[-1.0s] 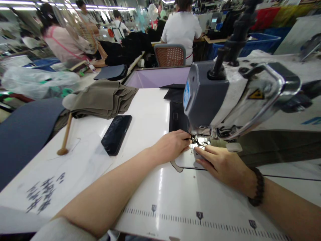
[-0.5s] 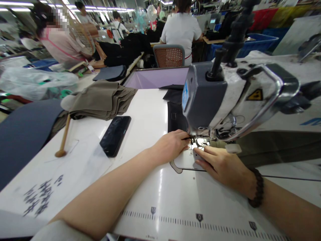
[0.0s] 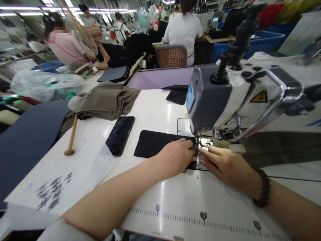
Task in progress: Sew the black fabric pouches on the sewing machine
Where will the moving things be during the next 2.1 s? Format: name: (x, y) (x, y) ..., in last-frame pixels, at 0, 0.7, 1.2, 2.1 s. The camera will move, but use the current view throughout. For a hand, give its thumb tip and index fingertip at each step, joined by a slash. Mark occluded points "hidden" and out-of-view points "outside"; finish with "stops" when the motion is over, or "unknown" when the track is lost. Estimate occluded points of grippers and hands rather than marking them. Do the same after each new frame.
black fabric pouch: (165, 147) (168, 156) (170, 153) (168, 134)
left hand: (197, 159)/(190, 159) (198, 173)/(192, 173) (193, 170)/(193, 171) (191, 147)/(195, 145)
right hand: (203, 160)/(198, 152) (205, 175)/(206, 173) (205, 171)/(206, 170) (203, 161)/(200, 153)

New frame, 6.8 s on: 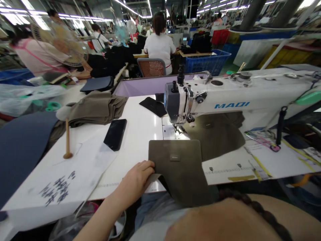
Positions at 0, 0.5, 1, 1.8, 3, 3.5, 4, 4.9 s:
black pouch with olive inner side: (181, 169) (164, 153) (160, 152) (165, 152) (166, 152) (166, 153) (164, 152) (161, 152)
left hand: (150, 177)/(156, 178) (139, 168)/(143, 172) (139, 162)/(142, 165) (140, 157)/(144, 162) (139, 160)/(142, 153) (140, 159)/(143, 153) (139, 158)/(143, 153) (140, 155)/(142, 152)
right hand: outside (198, 188)/(187, 169) (182, 151)/(183, 140) (184, 155)/(182, 154) (181, 152)/(183, 145) (182, 153)/(183, 145) (180, 151)/(181, 146) (181, 147)/(179, 143)

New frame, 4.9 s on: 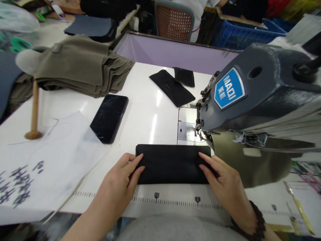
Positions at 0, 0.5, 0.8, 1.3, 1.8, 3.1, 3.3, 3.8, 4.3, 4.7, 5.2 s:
black pouch with olive inner side: (173, 164) (173, 165) (173, 164) (174, 164) (174, 164) (174, 163) (174, 163) (175, 164) (174, 163) (174, 149) (187, 133)
left hand: (142, 165)/(145, 156) (142, 165)/(145, 156) (143, 165)/(146, 157) (143, 165)/(145, 157) (142, 162)/(145, 156) (174, 166)/(174, 151) (174, 167)/(173, 151) (179, 175)/(173, 152) (143, 173)/(139, 149) (164, 161)/(160, 141) (197, 151)/(194, 134)
right hand: (204, 165)/(199, 155) (203, 163)/(198, 154) (205, 161)/(199, 153) (205, 161)/(199, 152) (202, 161)/(199, 153) (183, 170)/(182, 153) (183, 171)/(182, 153) (179, 176)/(179, 153) (179, 174)/(179, 153) (187, 174)/(188, 153) (206, 159)/(198, 152)

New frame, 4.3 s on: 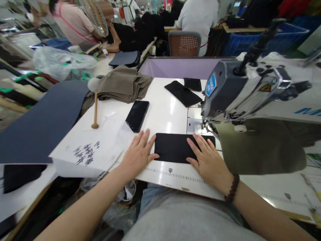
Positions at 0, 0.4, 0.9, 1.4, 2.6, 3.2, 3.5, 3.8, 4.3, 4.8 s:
black pouch with olive inner side: (184, 148) (183, 136) (194, 125) (195, 122) (195, 120) (195, 117) (195, 113) (194, 109) (193, 107) (176, 127)
left hand: (160, 154)/(157, 136) (175, 145)/(172, 131) (203, 139)/(201, 127) (202, 136)/(200, 125) (201, 134)/(200, 124) (201, 140)/(200, 139) (201, 135)/(200, 134) (201, 131)/(199, 130) (200, 128)/(199, 127) (204, 141)/(197, 138)
right hand: (188, 157)/(188, 140) (194, 155)/(195, 140) (210, 145)/(204, 140) (210, 142)/(205, 137) (209, 141)/(204, 136) (209, 145)/(205, 143) (209, 141)/(205, 137) (208, 139)/(204, 133) stops

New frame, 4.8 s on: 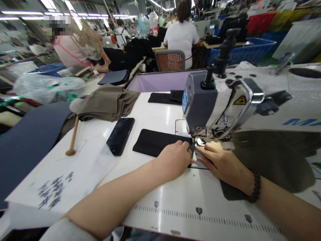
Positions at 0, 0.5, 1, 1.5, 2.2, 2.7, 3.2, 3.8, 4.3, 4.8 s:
black pouch with olive inner side: (163, 146) (165, 154) (166, 149) (164, 139) (166, 132) (164, 130) (175, 149) (183, 142) (183, 139) (184, 139)
left hand: (194, 160)/(187, 157) (189, 173)/(188, 177) (188, 165)/(187, 168) (186, 154)/(189, 151) (187, 147)/(191, 144) (169, 139)/(177, 127) (152, 143)/(154, 127) (191, 155)/(191, 149) (191, 152)/(192, 147) (191, 151)/(192, 146)
right hand: (200, 157)/(196, 149) (201, 172)/(198, 170) (200, 168)/(197, 165) (199, 160)/(196, 155) (199, 160)/(196, 155) (200, 162)/(196, 154) (201, 161)/(196, 155) (200, 163)/(195, 158) (200, 160)/(195, 155) (200, 159)/(194, 154)

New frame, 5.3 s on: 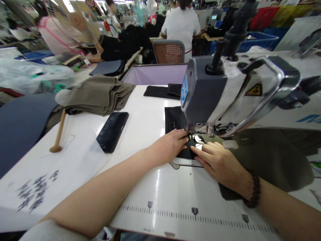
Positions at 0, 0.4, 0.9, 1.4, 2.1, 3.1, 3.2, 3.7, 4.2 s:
black pouch with olive inner side: (180, 133) (179, 135) (178, 126) (177, 119) (177, 118) (161, 150) (161, 150) (162, 140) (161, 131)
left hand: (188, 148)/(189, 143) (187, 161)/(190, 160) (188, 151)/(187, 151) (186, 143)/(188, 142) (186, 141)/(187, 139) (184, 173)/(182, 175) (184, 171)/(182, 173) (182, 156)/(186, 154) (185, 145)/(190, 142)
right hand: (197, 157)/(191, 151) (198, 165)/(194, 162) (195, 159)/(191, 150) (195, 157)/(191, 147) (195, 156)/(191, 147) (196, 173)/(194, 169) (196, 172)/(193, 169) (197, 160)/(193, 153) (196, 160)/(193, 151)

